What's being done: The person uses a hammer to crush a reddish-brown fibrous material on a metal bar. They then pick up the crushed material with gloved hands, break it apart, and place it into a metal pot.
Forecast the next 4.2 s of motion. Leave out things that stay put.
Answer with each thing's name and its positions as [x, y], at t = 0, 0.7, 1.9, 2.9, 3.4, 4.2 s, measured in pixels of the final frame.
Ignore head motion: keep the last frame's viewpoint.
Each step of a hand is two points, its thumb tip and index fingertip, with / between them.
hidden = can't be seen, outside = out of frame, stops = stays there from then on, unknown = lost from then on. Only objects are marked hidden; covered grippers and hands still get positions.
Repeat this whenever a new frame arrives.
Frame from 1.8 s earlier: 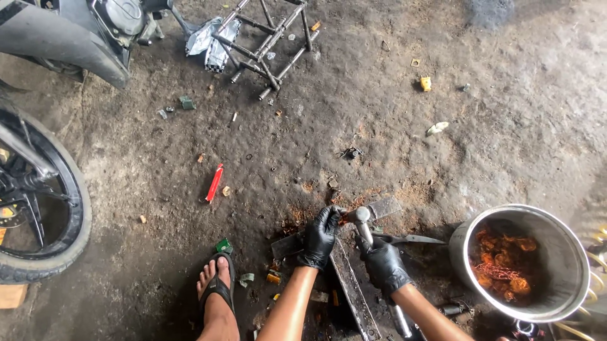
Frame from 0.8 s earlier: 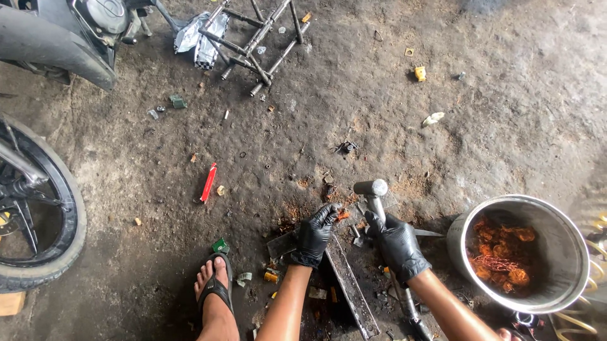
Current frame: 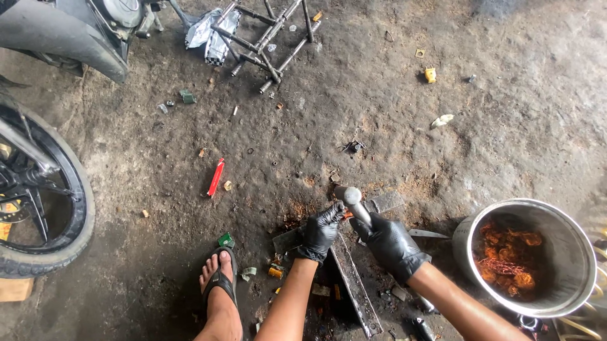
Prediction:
left hand: [341, 214]/[342, 205] [336, 216]/[340, 210] [331, 205]/[336, 202] [334, 216]/[335, 207] stops
right hand: [357, 229]/[361, 229] [354, 225]/[351, 218] [364, 228]/[364, 239] [354, 231]/[358, 232] [355, 230]/[355, 229] [350, 232]/[355, 234]

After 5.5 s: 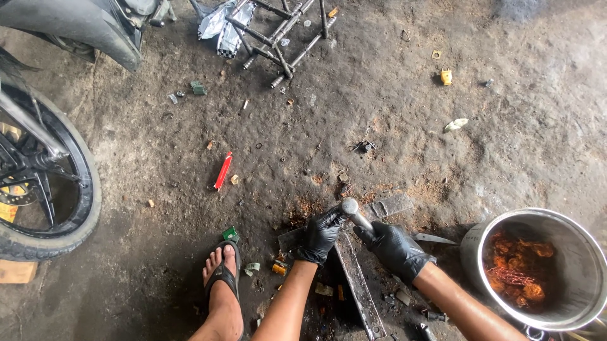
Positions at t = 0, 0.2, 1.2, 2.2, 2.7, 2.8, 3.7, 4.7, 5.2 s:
steel hammer: [368, 227] [367, 221] [369, 224] [369, 231] [367, 227] [374, 229] [378, 220] [368, 218] [369, 220]
right hand: [358, 234]/[365, 239] [360, 229]/[365, 231] [366, 233]/[370, 238] [364, 237]/[370, 237] [367, 234]/[363, 233] [369, 231]/[364, 223] [369, 223]/[367, 232] [362, 225]/[359, 221] [367, 231]/[367, 235]

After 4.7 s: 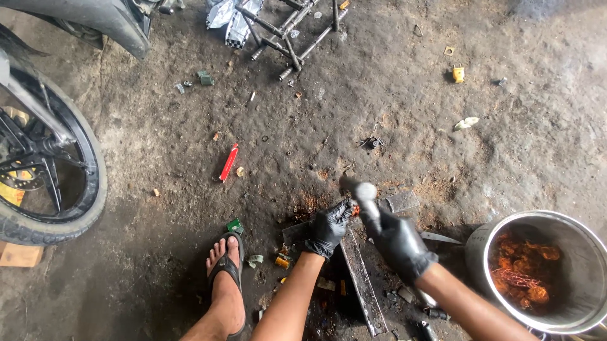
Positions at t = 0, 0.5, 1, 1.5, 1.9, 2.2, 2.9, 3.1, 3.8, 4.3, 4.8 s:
steel hammer: [375, 217] [375, 219] [387, 215] [385, 220] [376, 220] [372, 226] [376, 220] [372, 223] [376, 222] [393, 214] [373, 223]
right hand: [369, 223]/[366, 219] [373, 230]/[373, 234] [379, 218]/[377, 228] [374, 222]/[374, 234] [367, 226]/[372, 239] [368, 231]/[367, 233] [370, 226]/[370, 236] [371, 232]/[366, 231] [374, 235]/[373, 234] [385, 216]/[380, 225] [368, 231]/[369, 236]

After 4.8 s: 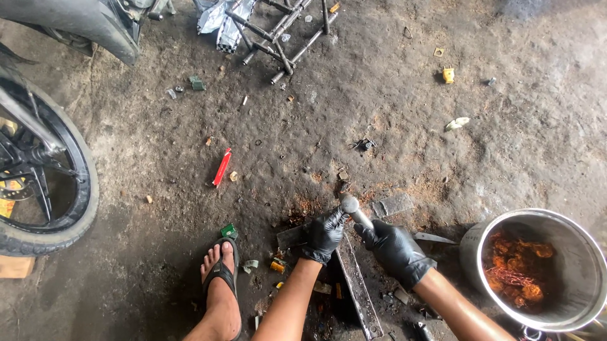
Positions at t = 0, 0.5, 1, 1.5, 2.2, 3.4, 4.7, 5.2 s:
right hand: [362, 233]/[363, 238] [370, 233]/[365, 242] [370, 229]/[370, 240] [360, 239]/[359, 240] [365, 236]/[360, 238] [369, 236]/[367, 239] [362, 231]/[362, 237] [371, 242]/[368, 245]

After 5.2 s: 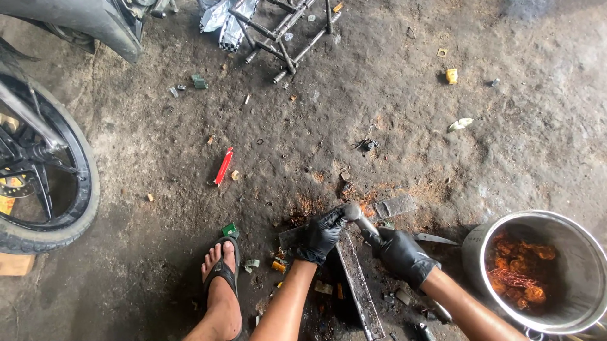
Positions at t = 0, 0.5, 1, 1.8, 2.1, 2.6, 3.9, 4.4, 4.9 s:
steel hammer: [371, 230] [363, 232] [365, 225] [366, 223] [368, 232] [379, 216] [366, 224] stops
left hand: [343, 218]/[348, 207] [345, 219]/[351, 210] [341, 215]/[347, 209] [338, 223]/[343, 221] [344, 219]/[349, 218] [342, 211]/[346, 206] [343, 219]/[350, 213] [344, 217]/[347, 209] [342, 214]/[344, 205]
right hand: [370, 240]/[368, 243] [358, 239]/[364, 249] [366, 228]/[362, 237] [363, 232]/[362, 232] [367, 237]/[363, 236] [372, 222]/[372, 233] [372, 230]/[365, 243] [365, 238]/[363, 243] [361, 226]/[365, 248]

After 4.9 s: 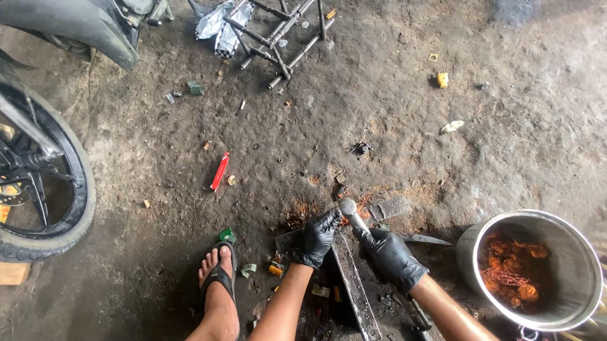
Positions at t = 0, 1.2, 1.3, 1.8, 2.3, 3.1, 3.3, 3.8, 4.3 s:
steel hammer: [362, 228] [372, 226] [374, 227] [380, 231] [406, 214] [413, 266] stops
reddish-brown fibrous coil piece: [344, 221] [350, 220] [350, 219] [352, 219] [350, 221] [351, 223] [351, 224] [351, 218] [363, 220]
left hand: [338, 219]/[339, 210] [340, 220]/[346, 211] [341, 220]/[346, 211] [341, 221]/[348, 211] [341, 221]/[344, 214] [342, 223]/[344, 214] [348, 229]/[347, 214] [344, 225]/[342, 212] [359, 235]/[357, 222]
right hand: [356, 231]/[361, 252] [365, 229]/[360, 234] [367, 233]/[361, 234] [373, 229]/[366, 238] [397, 219]/[401, 223] [354, 236]/[359, 207] [353, 233]/[352, 220] [360, 223]/[358, 214] [367, 227]/[367, 215]

